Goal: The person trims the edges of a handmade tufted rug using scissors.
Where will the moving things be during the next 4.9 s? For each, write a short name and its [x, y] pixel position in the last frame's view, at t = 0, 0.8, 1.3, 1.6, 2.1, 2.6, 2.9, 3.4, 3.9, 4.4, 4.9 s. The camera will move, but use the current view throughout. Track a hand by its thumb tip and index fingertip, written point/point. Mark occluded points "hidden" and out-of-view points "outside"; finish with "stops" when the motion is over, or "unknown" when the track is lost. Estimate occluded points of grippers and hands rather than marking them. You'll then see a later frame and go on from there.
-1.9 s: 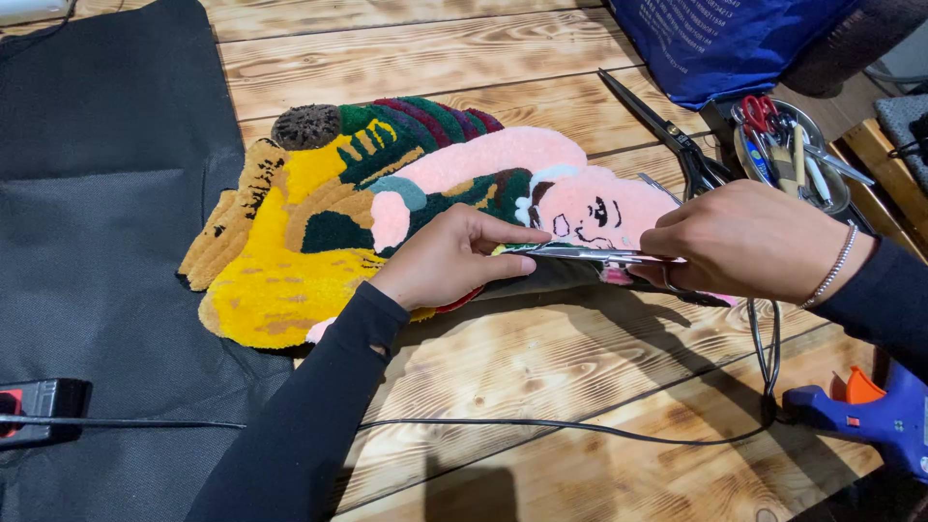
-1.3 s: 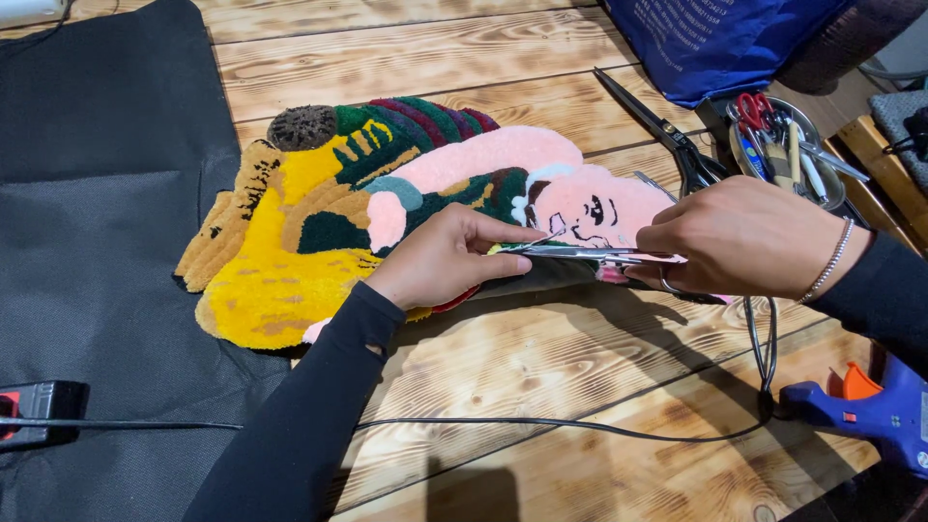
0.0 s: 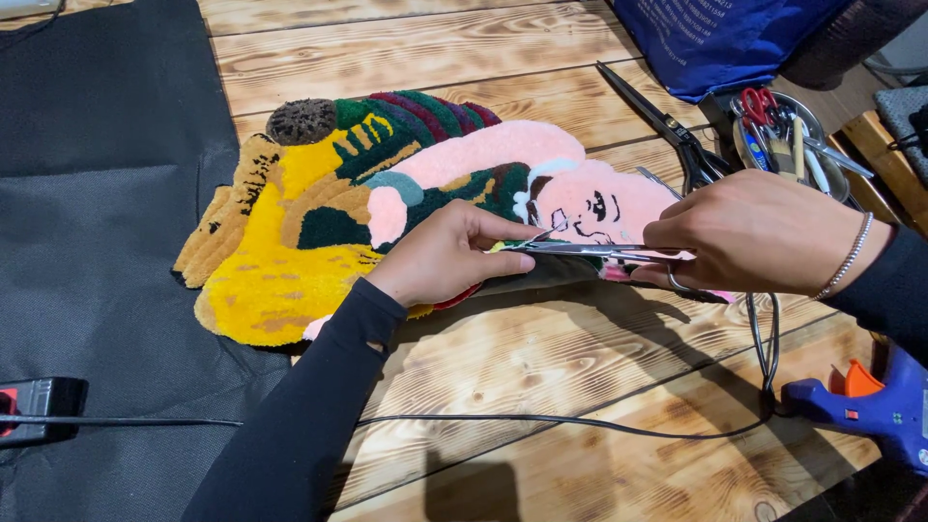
right hand: [662, 276]/[661, 249] [665, 272]/[662, 243] [687, 262]/[656, 236] [683, 260]/[651, 235] [678, 260]/[650, 235] [667, 268]/[649, 236] [671, 260]/[643, 231] [662, 265]/[660, 227] [665, 257]/[652, 229] [672, 263]/[671, 238] [658, 264]/[672, 237]

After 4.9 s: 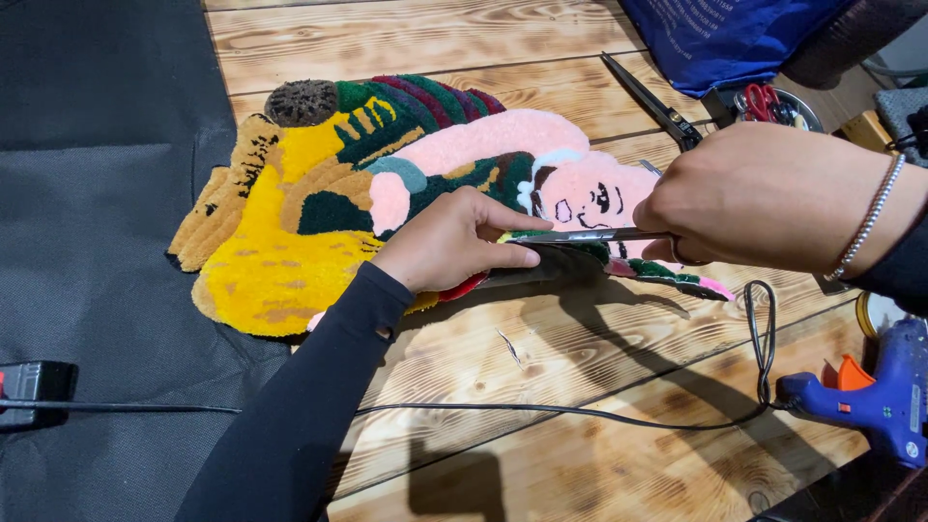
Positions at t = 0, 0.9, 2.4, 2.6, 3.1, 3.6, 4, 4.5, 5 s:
left hand: [533, 264]/[553, 225] [509, 287]/[529, 220] [516, 266]/[518, 247] [517, 266]/[517, 247] [518, 264]/[514, 245] [520, 260]/[515, 243] [519, 261]/[513, 241] stops
right hand: [660, 258]/[674, 231] [661, 269]/[659, 240] [681, 263]/[670, 239] [678, 273]/[668, 240] [682, 267]/[680, 236] [668, 272]/[680, 242] [656, 281]/[686, 252] [646, 289]/[683, 254] [647, 285]/[667, 251]

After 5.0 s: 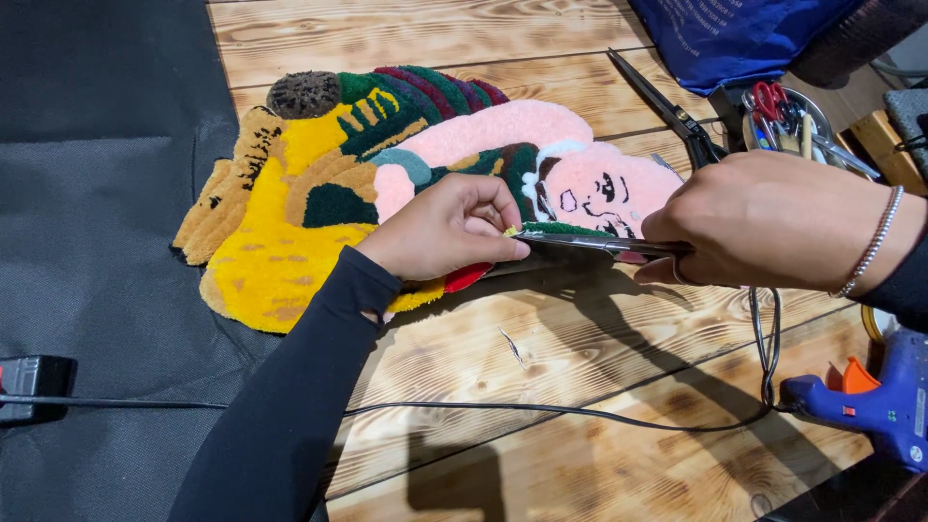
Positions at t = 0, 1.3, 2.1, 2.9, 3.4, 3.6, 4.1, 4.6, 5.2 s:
right hand: [652, 286]/[673, 252] [648, 299]/[702, 260] [649, 305]/[698, 269] [637, 306]/[679, 272] [625, 308]/[661, 272] [636, 303]/[660, 270] [643, 302]/[661, 269] [674, 295]/[658, 265] [644, 304]/[660, 270]

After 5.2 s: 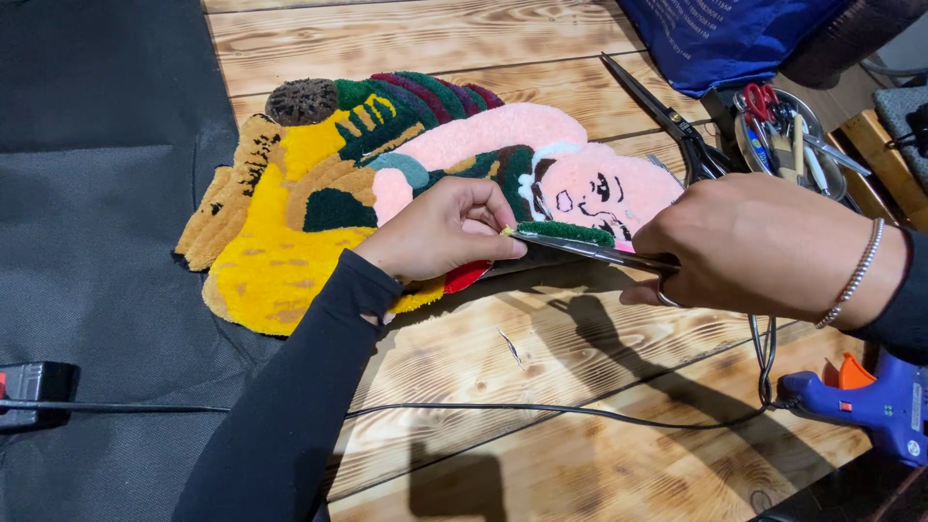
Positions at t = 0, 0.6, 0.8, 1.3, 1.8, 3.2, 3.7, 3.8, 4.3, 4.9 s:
colorful tufted rug with black backing: [422, 196] [422, 196] [421, 197] [417, 196] [418, 196] [415, 194] [406, 178] [398, 179] [388, 214] [358, 192]
slim silver scissors: [603, 254] [599, 252] [600, 241] [518, 187] [491, 176] [530, 194] [564, 150] [572, 162] [590, 150] [580, 188]
left hand: [517, 253]/[509, 237] [519, 253]/[510, 235] [520, 253]/[508, 234] [519, 251]/[507, 219] [516, 250]/[497, 213] [512, 243]/[493, 204] [327, 243]/[347, 206] [324, 246]/[345, 206] [350, 177]/[354, 122] [531, 253]/[463, 243]
right hand: [640, 301]/[656, 267] [636, 293]/[647, 267] [635, 301]/[697, 269] [533, 238]/[568, 232] [516, 225]/[523, 215] [548, 241]/[545, 209] [553, 200]/[551, 163] [553, 211]/[553, 175] [564, 215]/[559, 195] [563, 256]/[542, 233]

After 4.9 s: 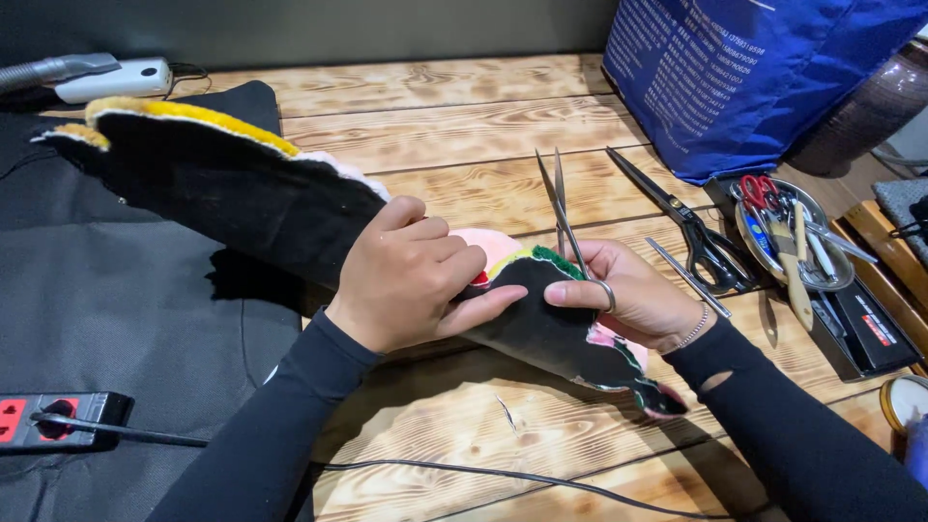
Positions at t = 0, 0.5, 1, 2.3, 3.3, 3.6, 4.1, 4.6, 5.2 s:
colorful tufted rug with black backing: [355, 239] [344, 233] [347, 209] [348, 206] [349, 205] stops
slim silver scissors: [566, 226] [647, 274] [643, 279] [662, 279] [648, 288] stops
left hand: [516, 293]/[453, 285] [518, 308]/[457, 287] [536, 313]/[477, 282] [546, 318]/[539, 272] [541, 324]/[523, 284] stops
right hand: [552, 291]/[532, 269] [664, 337]/[676, 320] [725, 334]/[701, 272] [769, 322]/[734, 271] [713, 338]/[759, 308] [710, 330]/[759, 299] [710, 337]/[756, 307] [703, 336]/[759, 313] [697, 333]/[749, 309]

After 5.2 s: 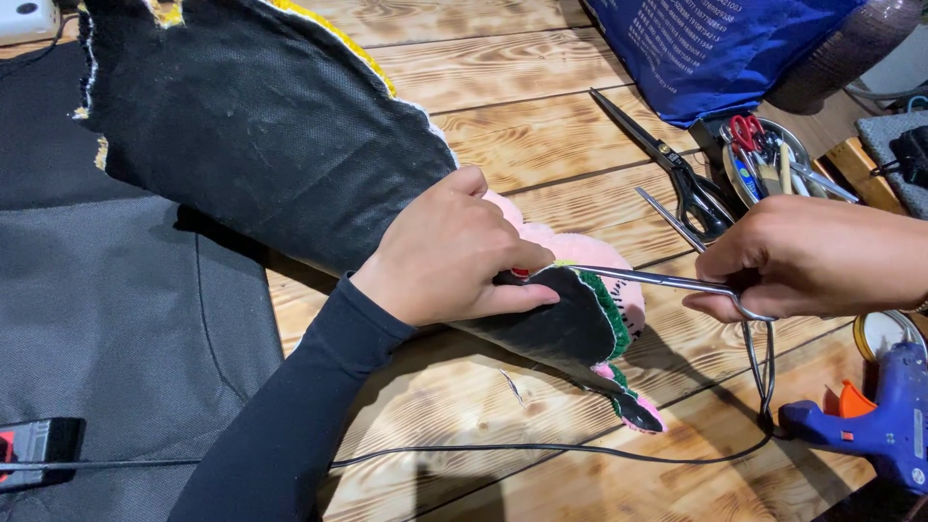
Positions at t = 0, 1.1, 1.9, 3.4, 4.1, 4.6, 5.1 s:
slim silver scissors: [652, 278] [656, 274] [658, 275] [670, 271] [661, 272] stops
right hand: [703, 317]/[755, 292] [704, 314]/[750, 292] [710, 318]/[753, 295] [723, 309]/[763, 284] [706, 310]/[725, 284] [716, 318]/[758, 292] [698, 317]/[713, 298]

